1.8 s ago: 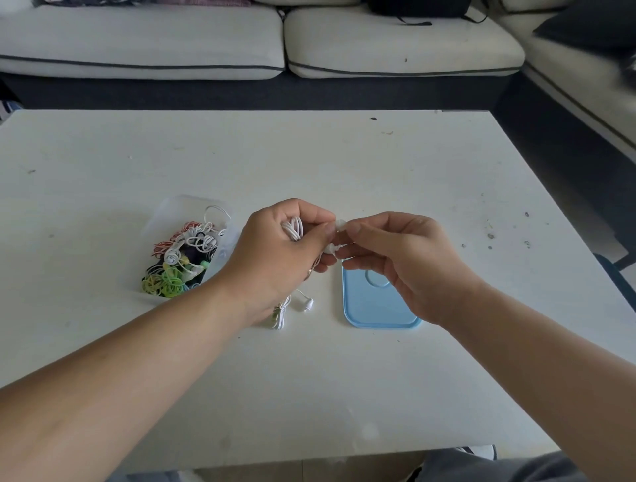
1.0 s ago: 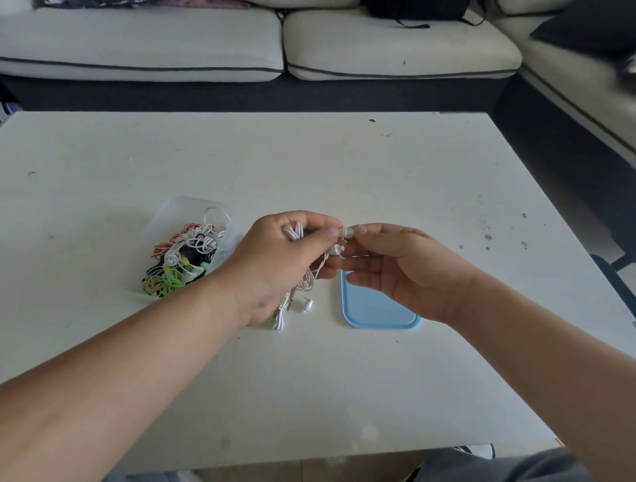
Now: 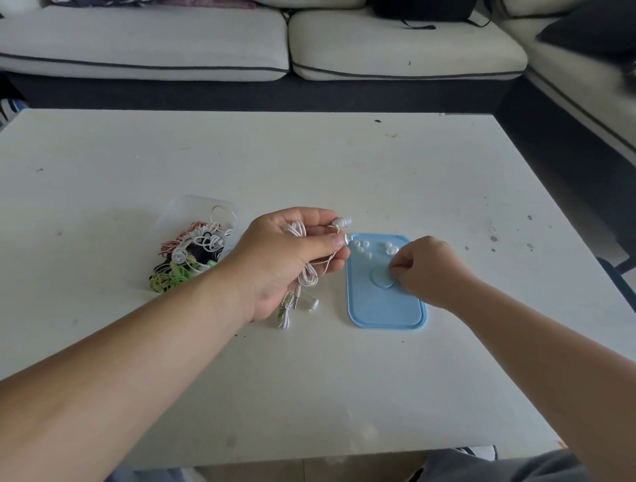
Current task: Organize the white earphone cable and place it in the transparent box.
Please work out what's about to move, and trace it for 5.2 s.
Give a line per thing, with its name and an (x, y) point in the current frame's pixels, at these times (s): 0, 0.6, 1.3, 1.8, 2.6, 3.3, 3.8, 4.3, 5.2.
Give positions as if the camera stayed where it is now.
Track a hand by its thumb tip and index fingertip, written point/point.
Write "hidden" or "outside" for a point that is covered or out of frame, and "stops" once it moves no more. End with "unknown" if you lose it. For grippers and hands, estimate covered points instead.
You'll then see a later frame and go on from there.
white earphones: (303, 244) (304, 240) (299, 235) (297, 238) (171, 225) (176, 235) (180, 242) stops
white earphones: (285, 314) (285, 314) (285, 314) (285, 314) (285, 314) (285, 314) (298, 287) (311, 259) (315, 291)
white silicone ear tip: (346, 222) (347, 219) (337, 212) (337, 218) hidden hidden hidden hidden hidden
white silicone ear tip: hidden (358, 234) (343, 230) (342, 234) hidden hidden hidden hidden hidden
left hand: (339, 245)/(336, 224) (343, 242)/(335, 217) (334, 230)/(327, 210) (334, 239)/(327, 218) (177, 235)/(169, 204) (170, 261)/(177, 263) (301, 294)/(281, 283) (296, 261)/(308, 268) (315, 264)/(328, 268)
right hand: (405, 273)/(396, 279) (365, 243)/(354, 240) (350, 245)/(348, 240) (351, 236)/(340, 240) (212, 255)/(216, 266) (224, 255)/(227, 265) (308, 264)/(305, 277) (310, 297)/(319, 275) (319, 293)/(318, 305)

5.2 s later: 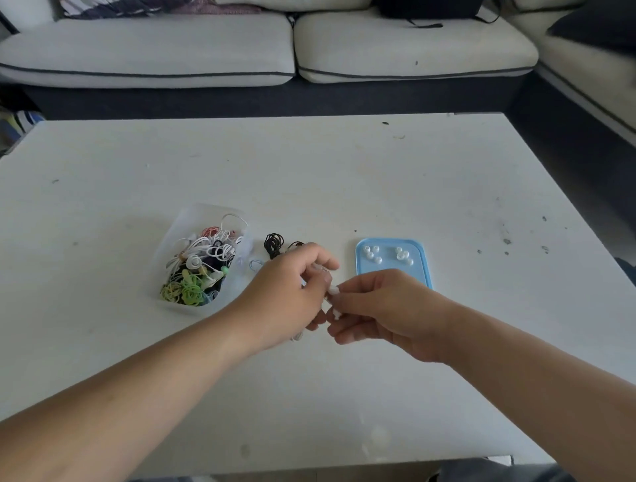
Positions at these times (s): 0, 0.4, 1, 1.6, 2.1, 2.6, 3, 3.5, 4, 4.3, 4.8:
white earphones: (326, 298) (344, 327) (343, 309) (323, 320) (318, 318) (302, 296) (299, 268) (298, 257) (289, 272) stops
white silicone ear tip: hidden hidden hidden hidden hidden (329, 230) (319, 207) (316, 201) (313, 214) stops
left hand: (326, 273)/(339, 276) (358, 307)/(359, 307) (346, 280)/(350, 277) (341, 262)/(345, 261) (333, 261)/(336, 261) (307, 229)/(310, 223) (302, 205)/(309, 198) (299, 203)/(307, 200) (298, 215)/(306, 211) stops
right hand: (331, 301)/(329, 313) (358, 324)/(354, 330) (371, 302)/(361, 293) (372, 260)/(378, 274) (387, 258)/(385, 266) (336, 234)/(337, 225) (327, 216)/(316, 209) (325, 208)/(309, 206) (322, 221)/(309, 216) (322, 216)/(309, 211) (322, 215)/(311, 214)

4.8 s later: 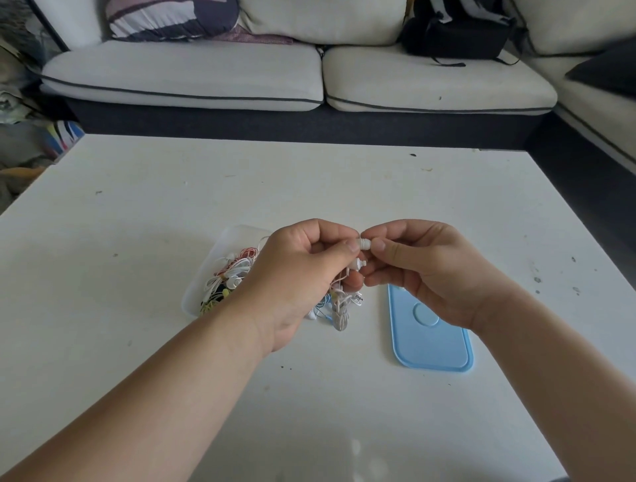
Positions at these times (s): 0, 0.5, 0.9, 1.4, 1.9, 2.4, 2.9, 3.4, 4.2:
white earphones: (341, 301) (346, 315) (345, 307) (355, 294) (358, 286) (355, 288) (355, 286) (359, 285) (353, 295)
white silicone ear tip: (366, 244) (373, 262) hidden hidden hidden hidden hidden hidden hidden
white silicone ear tip: hidden hidden hidden (381, 245) (374, 244) (369, 243) (366, 239) hidden hidden
left hand: (353, 248)/(357, 245) (366, 261)/(363, 254) (360, 245)/(355, 256) (358, 263)/(356, 253) (364, 252)/(361, 244) (359, 251)/(358, 244) (357, 246)/(356, 240) (363, 244)/(359, 236) (352, 243)/(353, 238)
right hand: (376, 249)/(361, 246) (415, 282)/(423, 291) (414, 285)/(411, 293) (387, 253)/(383, 252) (382, 251)/(374, 254) (379, 249)/(370, 254) (375, 247)/(363, 251) (385, 234)/(373, 243) (377, 253)/(368, 245)

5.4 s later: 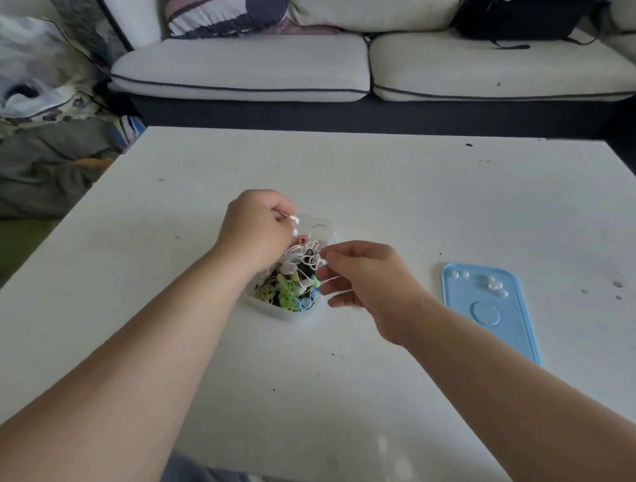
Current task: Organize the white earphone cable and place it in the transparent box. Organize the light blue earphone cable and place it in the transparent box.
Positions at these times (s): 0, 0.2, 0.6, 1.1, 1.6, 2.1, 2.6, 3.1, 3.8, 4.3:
white earphones: (292, 248) (298, 244) (290, 251) (280, 260) (280, 260) (280, 260) (280, 260) (280, 260) hidden hidden
light blue earphones: (375, 298) (375, 298) (375, 298) (375, 298) (385, 293) (389, 295) (395, 288) (403, 285) (393, 236) (417, 263)
left hand: (293, 220)/(297, 214) (291, 236)/(297, 216) (287, 253)/(293, 259) (357, 276)/(374, 280) (364, 299)/(370, 303) (376, 306)/(384, 296) (398, 275)/(390, 282) (396, 249)/(394, 277) (408, 249)/(404, 243) (441, 295)/(429, 271)
right hand: (333, 261)/(322, 259) (339, 261)/(328, 260) (366, 259)/(353, 258) (413, 274)/(402, 282) (401, 321)/(395, 313) (401, 330)/(398, 317) (389, 329)/(393, 303) (401, 297)/(403, 300) (430, 269)/(411, 270) (437, 270)/(419, 265)

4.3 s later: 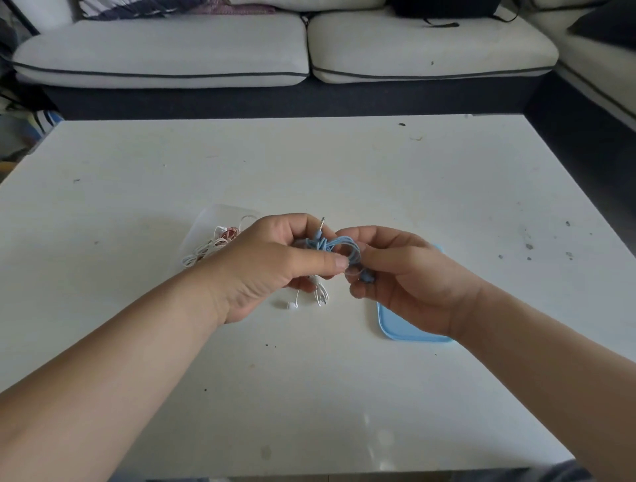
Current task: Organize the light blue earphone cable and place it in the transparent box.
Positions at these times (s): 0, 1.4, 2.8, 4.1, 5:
light blue earphones: (333, 246) (321, 286) (345, 287) (326, 271) (329, 271)
left hand: (348, 276)/(337, 254) (339, 252)/(347, 244) (358, 242)/(366, 236) (338, 224)/(338, 216) (342, 226)/(347, 220)
right hand: (350, 252)/(332, 248) (365, 252)/(362, 234) (396, 250)/(392, 229) (361, 232)/(358, 223) (369, 232)/(355, 230)

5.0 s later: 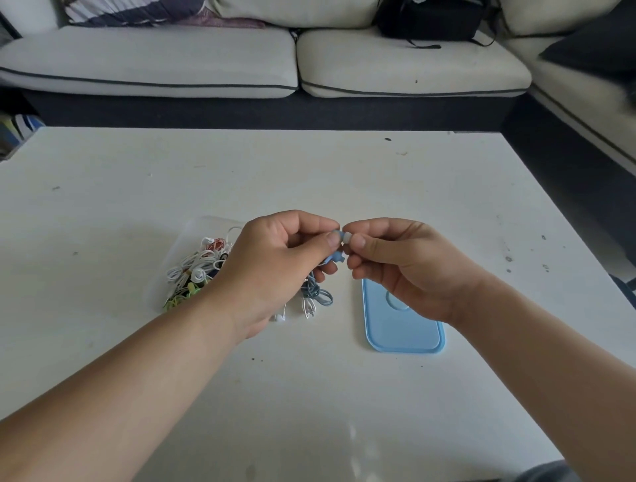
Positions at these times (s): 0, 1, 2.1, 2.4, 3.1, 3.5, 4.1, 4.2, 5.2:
white silicone ear tip: (347, 238) (346, 230) (343, 232) (337, 229) (337, 228) (335, 225) (331, 227) (331, 224) (343, 236)
left hand: (330, 239)/(335, 234) (332, 237)/(328, 230) (331, 234)/(328, 229) (327, 233)/(324, 228) (324, 231)/(321, 226) (322, 230)/(319, 225) (320, 231)/(317, 226) (321, 229)/(317, 223) (328, 239)/(331, 236)
right hand: (357, 246)/(342, 243) (354, 235)/(342, 239) (349, 238)/(344, 245) (341, 235)/(340, 239) (343, 238)/(338, 240) (341, 236)/(333, 243) (338, 237)/(334, 240) (341, 233)/(330, 240) (350, 240)/(340, 240)

